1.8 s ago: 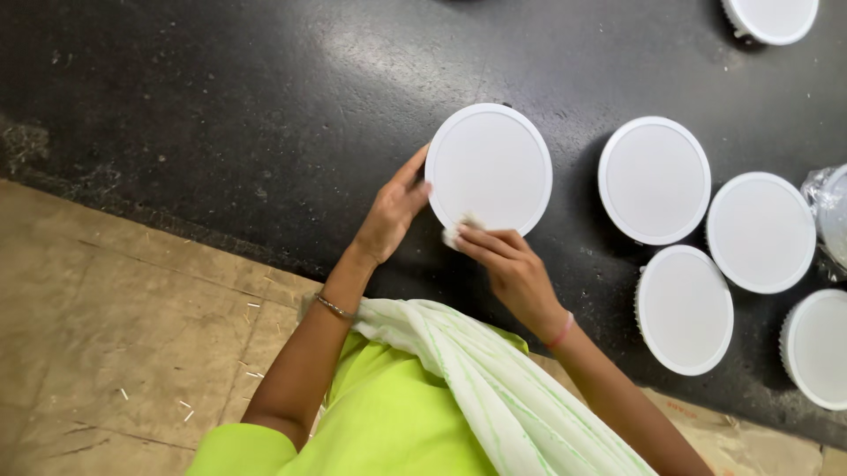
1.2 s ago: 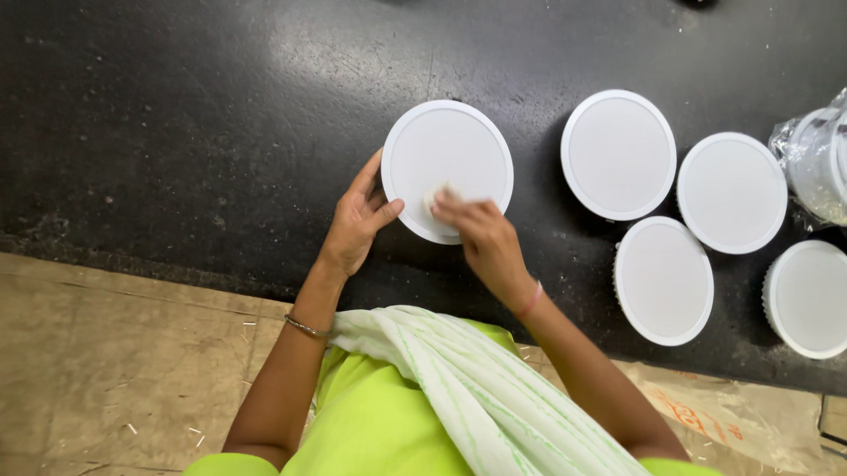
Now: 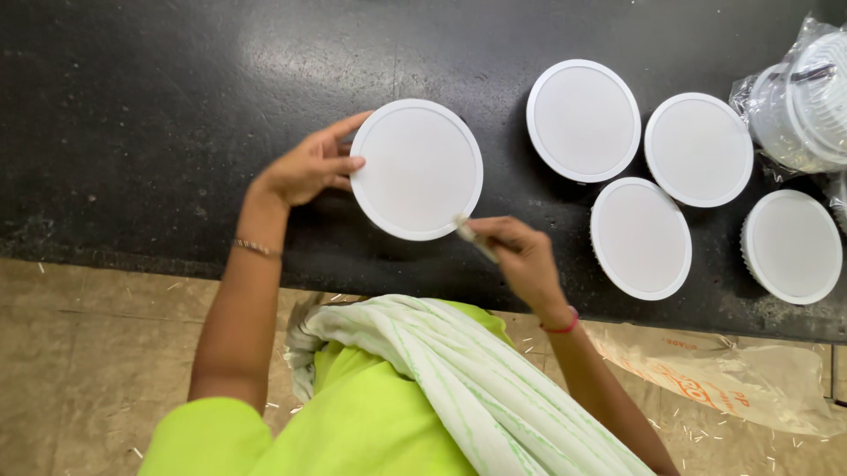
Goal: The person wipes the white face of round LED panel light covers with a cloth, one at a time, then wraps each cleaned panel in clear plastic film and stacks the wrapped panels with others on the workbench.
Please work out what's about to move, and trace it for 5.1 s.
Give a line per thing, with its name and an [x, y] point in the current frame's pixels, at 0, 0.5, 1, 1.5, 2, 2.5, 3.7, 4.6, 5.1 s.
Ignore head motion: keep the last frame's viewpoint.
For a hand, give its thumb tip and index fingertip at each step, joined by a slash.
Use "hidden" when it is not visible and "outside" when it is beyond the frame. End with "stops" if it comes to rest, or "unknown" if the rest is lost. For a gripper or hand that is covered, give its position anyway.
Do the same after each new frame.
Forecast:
small off-white cloth: [472, 235] [496, 158] [461, 144] [460, 129] [461, 132] [465, 152] [699, 235] outside hidden
left hand: [367, 166]/[377, 116] [446, 180]/[434, 138] [431, 172]/[432, 126] [436, 172]/[436, 126] [433, 173]/[433, 127] [428, 171]/[429, 123] [695, 234]/[694, 210] outside [841, 245]/[844, 223]
right hand: [489, 243]/[472, 225] [511, 172]/[500, 153] [473, 168]/[459, 148] [471, 156]/[461, 138] [471, 162]/[457, 141] [479, 176]/[462, 159] [710, 239]/[701, 224] outside unknown

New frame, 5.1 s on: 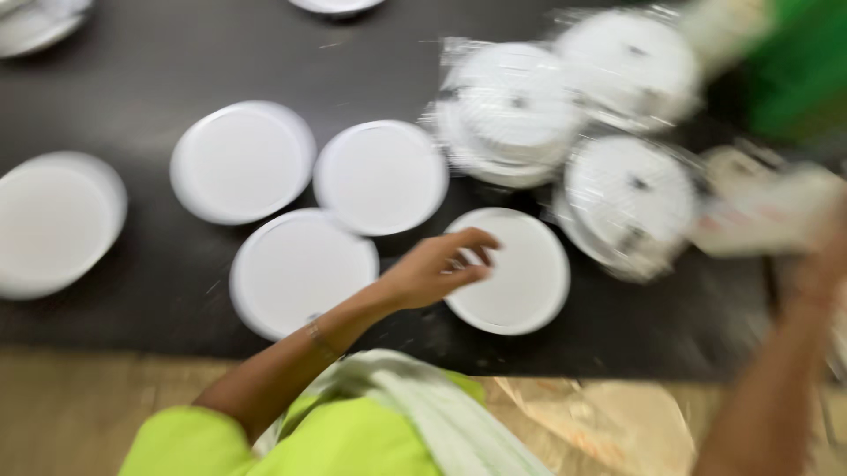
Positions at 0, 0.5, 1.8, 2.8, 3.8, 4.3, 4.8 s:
round white LED panel light: [48, 223] [48, 223] [48, 223] [127, 219] [104, 221] [108, 219] [118, 218]
small off-white cloth: hidden hidden [618, 151] [102, 183] [105, 187] [91, 171] [129, 213]
left hand: [485, 271]/[497, 245] [452, 284]/[465, 260] [222, 280]/[239, 258] outside/[23, 198] outside/[17, 183] outside/[28, 184] outside/[34, 184]

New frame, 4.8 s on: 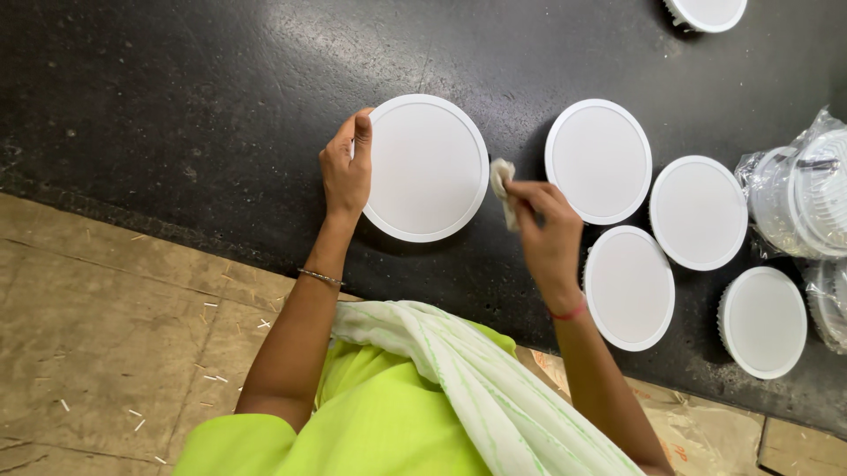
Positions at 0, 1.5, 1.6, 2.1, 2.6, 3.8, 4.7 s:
small off-white cloth: [504, 188] [484, 137] [482, 137] [499, 186] [484, 145] [477, 199] [489, 145]
left hand: [363, 119]/[377, 114] [382, 124]/[376, 114] [381, 124]/[375, 114] [344, 108]/[381, 113] [380, 122]/[377, 109] [370, 119]/[379, 110] [371, 121]/[383, 114]
right hand: [511, 207]/[504, 190] [484, 160]/[479, 152] [484, 163]/[479, 153] [504, 209]/[498, 192] [491, 173]/[484, 155] [491, 213]/[478, 201] [490, 158]/[490, 145]

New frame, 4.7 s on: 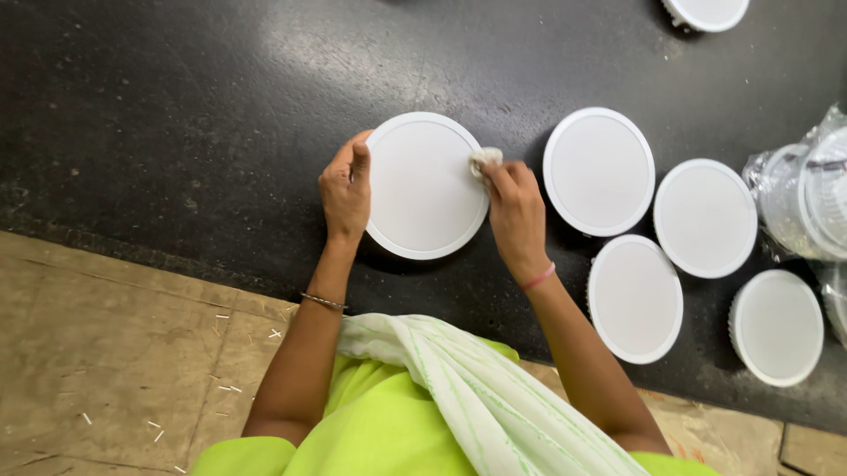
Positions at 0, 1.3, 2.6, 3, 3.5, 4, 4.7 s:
round white LED panel light: [423, 185] [423, 186] [460, 199] [460, 199] [460, 199] [448, 178] [461, 200]
small off-white cloth: [484, 161] [485, 186] [586, 301] [617, 332] [599, 318] [533, 204] [419, 155]
left hand: [362, 147]/[376, 135] [349, 144]/[376, 131] [324, 175]/[322, 135] [396, 220]/[384, 177] [362, 271]/[359, 231] [359, 137]/[388, 128] [374, 159]/[403, 125]
right hand: [486, 174]/[485, 161] [488, 199]/[486, 190] [602, 301]/[597, 287] [635, 335]/[630, 319] [620, 318]/[609, 303] [536, 226]/[537, 215] [436, 192]/[419, 170]

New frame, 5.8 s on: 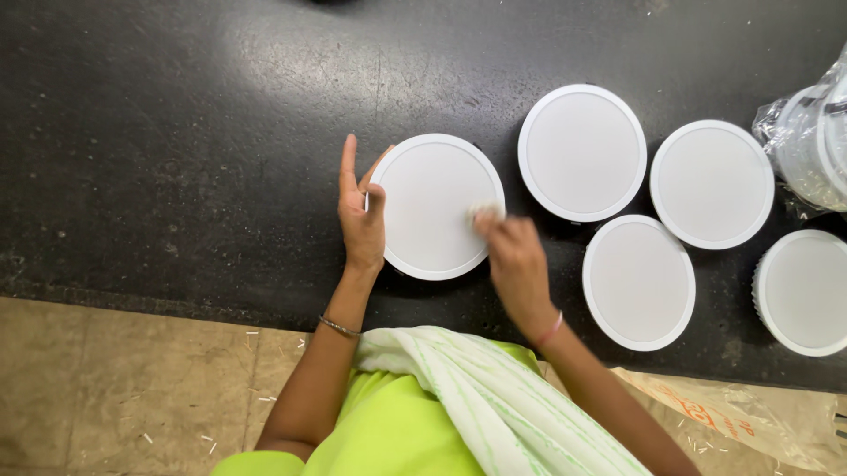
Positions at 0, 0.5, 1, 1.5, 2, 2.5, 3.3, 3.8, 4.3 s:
round white LED panel light: [435, 206] [433, 205] [433, 204] [430, 162] [436, 108] stops
small off-white cloth: [484, 216] [447, 261] [502, 193] [523, 180] [495, 85] [499, 122] [507, 195] [477, 262] [469, 269]
left hand: [371, 189]/[349, 139] [354, 177]/[353, 142] [346, 180]/[384, 167] [355, 148]/[388, 154] [360, 78]/[393, 99] [357, 73]/[390, 92] [351, 76]/[390, 86] stops
right hand: [486, 239]/[470, 215] [468, 282]/[448, 265] [515, 208]/[503, 182] [540, 180]/[527, 154] [508, 75]/[466, 66] [499, 72]/[460, 61] [526, 197]/[488, 161] [491, 262]/[464, 228] [480, 269]/[450, 242]

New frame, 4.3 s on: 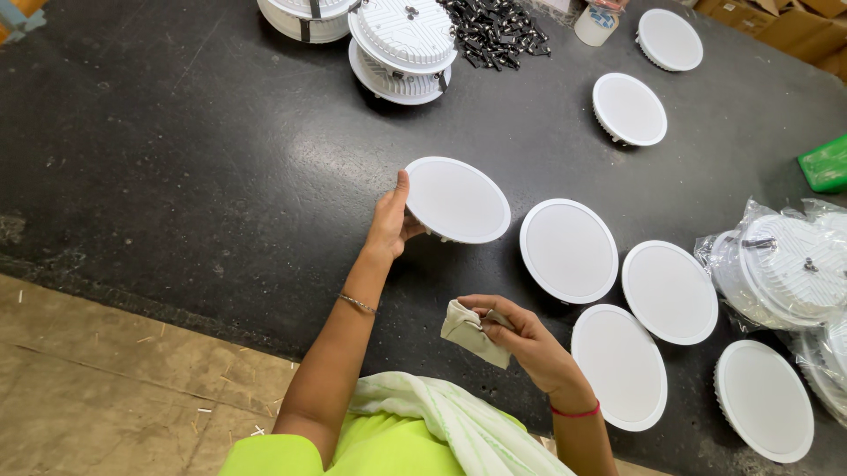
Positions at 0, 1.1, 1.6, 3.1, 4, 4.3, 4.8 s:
round white LED panel light: [457, 200] [466, 177] [518, 113] [538, 159] hidden hidden hidden
small off-white cloth: [474, 333] [474, 339] [509, 364] [680, 414] stops
left hand: [399, 172]/[420, 186] [421, 160]/[433, 172] [496, 89]/[494, 110] [515, 300]/[503, 279] [705, 366]/[711, 351] [762, 391]/[767, 379] outside
right hand: [486, 330]/[463, 304] [483, 334]/[462, 313] [522, 357]/[506, 335] [694, 450]/[698, 433] outside outside outside

